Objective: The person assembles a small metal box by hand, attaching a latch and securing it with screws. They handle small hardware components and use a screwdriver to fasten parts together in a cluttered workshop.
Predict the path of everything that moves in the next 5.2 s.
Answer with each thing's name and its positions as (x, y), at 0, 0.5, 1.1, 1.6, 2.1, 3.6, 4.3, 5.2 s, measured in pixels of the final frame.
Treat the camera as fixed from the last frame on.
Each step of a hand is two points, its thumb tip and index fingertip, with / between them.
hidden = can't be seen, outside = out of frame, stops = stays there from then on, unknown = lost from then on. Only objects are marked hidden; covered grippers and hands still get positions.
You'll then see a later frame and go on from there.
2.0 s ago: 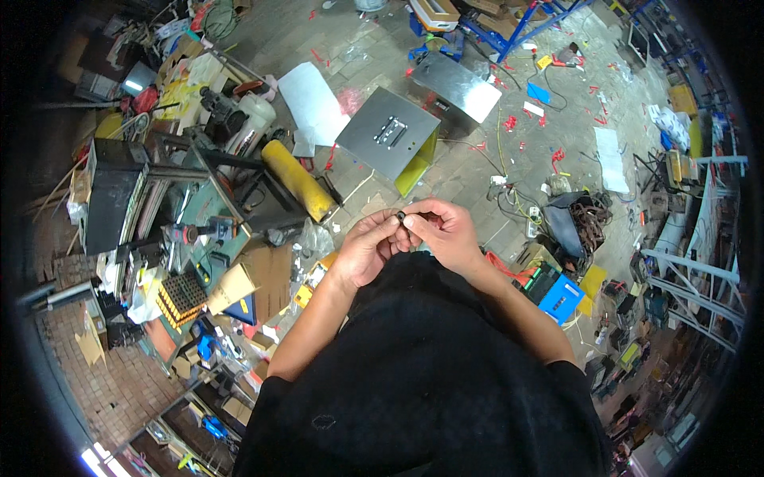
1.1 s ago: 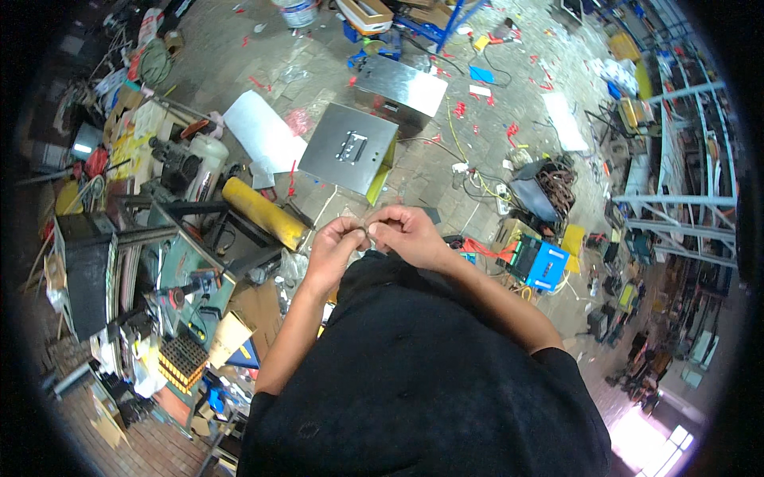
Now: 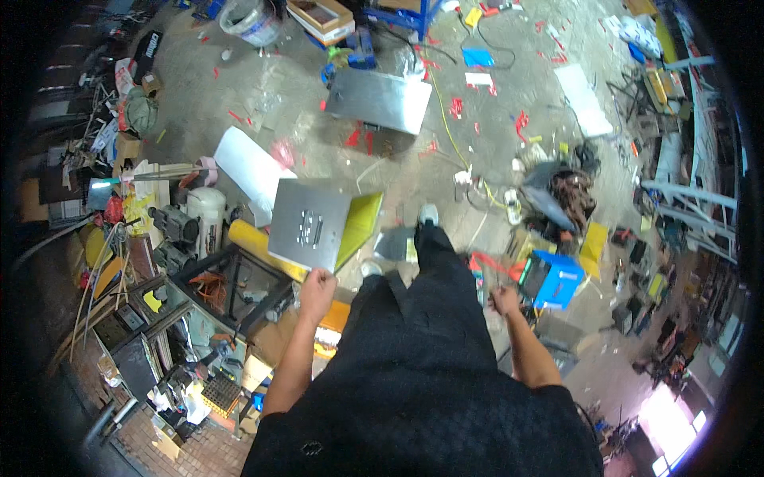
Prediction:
thick black cable: (492, 298) (497, 272) (507, 289) (525, 185) (532, 105) (415, 29) outside outside
left hand: (333, 279)/(330, 279) (336, 253)/(331, 251) (333, 248)/(331, 249) (378, 183)/(380, 183) (405, 128)/(403, 132) (444, 117)/(440, 117) outside outside
right hand: (491, 289)/(492, 293) (499, 256)/(499, 259) (505, 276)/(505, 280) (540, 175)/(540, 177) (537, 102)/(540, 107) (464, 37)/(464, 34) outside outside

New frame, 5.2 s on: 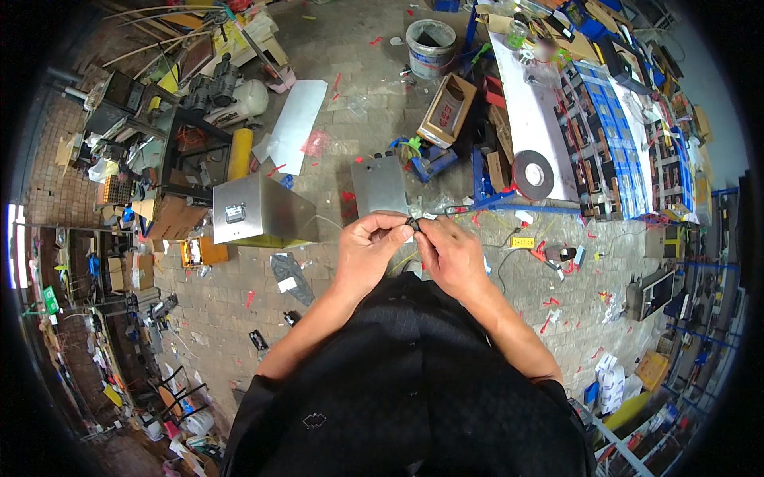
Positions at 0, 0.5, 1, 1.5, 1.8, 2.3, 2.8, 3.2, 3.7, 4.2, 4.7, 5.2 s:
small black rubber grommet: (412, 223) (421, 231) (410, 247) (404, 261) (405, 269) (401, 260) (406, 254) (405, 265) (412, 241) (415, 232) (423, 245) (424, 257)
thick black cable: (439, 216) (458, 225) (455, 232) (449, 236) (451, 239) (454, 235) (468, 238) (472, 240) (460, 233) (425, 231) (454, 226) (452, 231)
left hand: (409, 230)/(407, 223) (414, 238)/(413, 231) (401, 256)/(399, 248) (396, 270)/(392, 262) (395, 276)/(392, 267) (395, 268)/(394, 261) (398, 254)/(397, 256) (398, 262)/(398, 262) (405, 242)/(403, 242) (408, 228)/(414, 220) (417, 249)/(421, 239) (419, 264)/(426, 252)
right hand: (420, 236)/(424, 228) (424, 244)/(429, 245) (417, 258)/(424, 261) (410, 278)/(421, 273) (415, 281)/(426, 278) (409, 275)/(420, 271) (412, 273)/(424, 267) (411, 281)/(427, 275) (415, 256)/(421, 257) (424, 242)/(423, 256) (428, 251)/(431, 249) (432, 258)/(427, 280)

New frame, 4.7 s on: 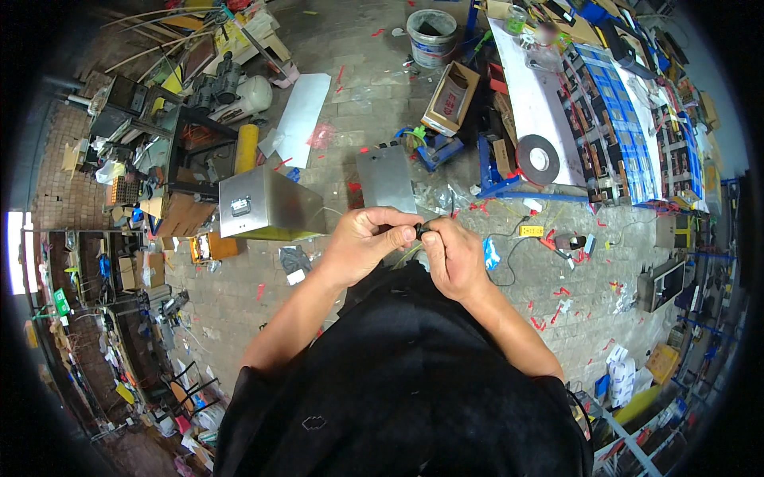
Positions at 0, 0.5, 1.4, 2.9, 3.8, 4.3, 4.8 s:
small black rubber grommet: (419, 229) (420, 241) (424, 230) (401, 293) (403, 284) (401, 304) (397, 292)
thick black cable: (450, 209) (448, 214) (442, 214) (472, 232) (420, 240) (422, 246) (420, 246)
left hand: (413, 233)/(417, 223) (415, 248)/(422, 236) (409, 240)/(412, 226) (392, 299)/(397, 287) (394, 293)/(387, 281) (393, 314)/(392, 300) (391, 315)/(386, 305)
right hand: (424, 234)/(428, 233) (428, 241)/(424, 265) (430, 245)/(431, 244) (403, 302)/(412, 302) (412, 290)/(419, 286) (408, 311)/(417, 308) (403, 314)/(413, 311)

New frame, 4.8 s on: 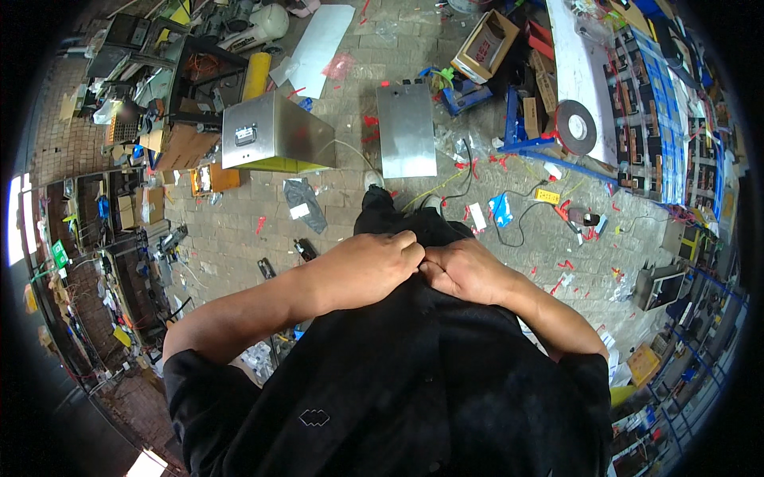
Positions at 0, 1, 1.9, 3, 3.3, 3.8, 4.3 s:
small black rubber grommet: (421, 246) (417, 217) (417, 236) (438, 194) (430, 186) (414, 170) (365, 130)
thick black cable: (451, 197) (462, 185) (486, 188) (469, 175) (455, 170) (431, 151) (389, 122)
left hand: (410, 272)/(406, 259) (410, 225)/(410, 211) (411, 242)/(415, 232) (441, 206)/(439, 189) (432, 196)/(430, 183) (407, 183)/(404, 162) (354, 142)/(355, 130)
right hand: (423, 272)/(433, 269) (441, 236)/(445, 224) (432, 248)/(437, 243) (451, 209)/(450, 204) (448, 204)/(446, 203) (421, 181)/(419, 177) (377, 150)/(375, 153)

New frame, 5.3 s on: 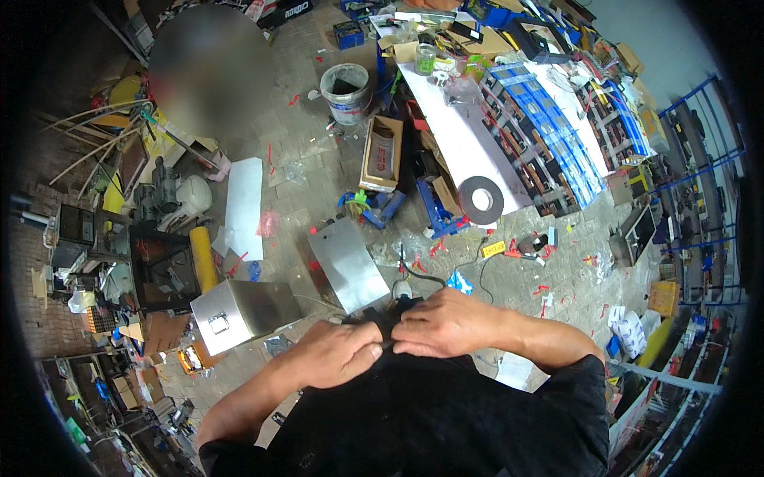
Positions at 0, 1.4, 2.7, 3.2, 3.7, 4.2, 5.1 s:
small black rubber grommet: (387, 346) (371, 264) hidden (203, 153) (351, 122) (444, 118) (436, 105)
thick black cable: (420, 275) (446, 239) (286, 162) (286, 162) hidden hidden hidden
left hand: (378, 352)/(372, 342) (364, 272)/(367, 270) (219, 212)/(223, 222) (219, 166)/(222, 175) (232, 119)/(236, 126) (283, 76)/(281, 81) (402, 41)/(401, 42)
right hand: (404, 351)/(415, 336) (462, 197)/(459, 202) (359, 217)/(360, 213) (219, 169)/(220, 159) (411, 124)/(414, 125) (442, 129)/(447, 132) (387, 72)/(388, 75)

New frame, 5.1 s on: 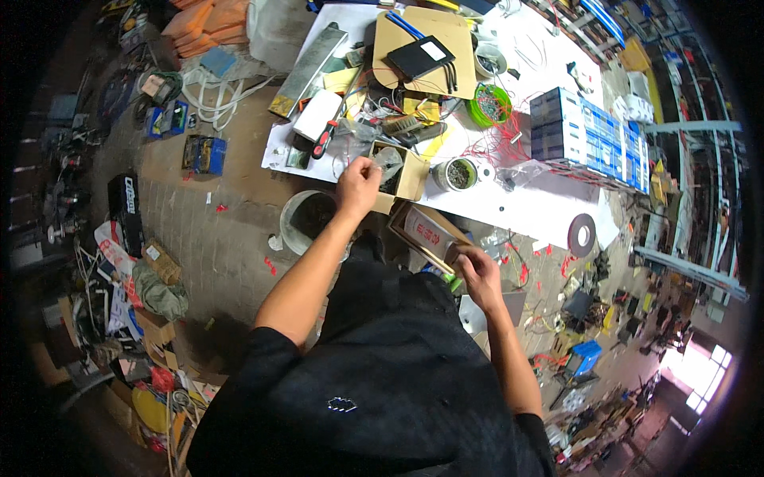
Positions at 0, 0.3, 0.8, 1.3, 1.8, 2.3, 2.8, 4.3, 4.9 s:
clear plastic bag of small parts: (356, 145) (373, 163) (382, 176) (398, 179) (404, 187) (413, 191) (415, 204) (410, 216) (416, 216)
left hand: (375, 168)/(372, 169) (357, 160)/(371, 157) (351, 159)/(373, 167) (375, 166)/(387, 167) (391, 177)/(401, 174) (402, 182)/(399, 168) (411, 203)/(413, 192) (420, 230)/(419, 218) (429, 229)/(429, 215)
right hand: (461, 258)/(458, 253) (426, 207)/(421, 197) (418, 192)/(409, 193) (439, 204)/(430, 202) (447, 210)/(437, 205) (450, 217)/(444, 208) (459, 210)/(450, 204) (433, 209)/(425, 206) (443, 209)/(433, 204)

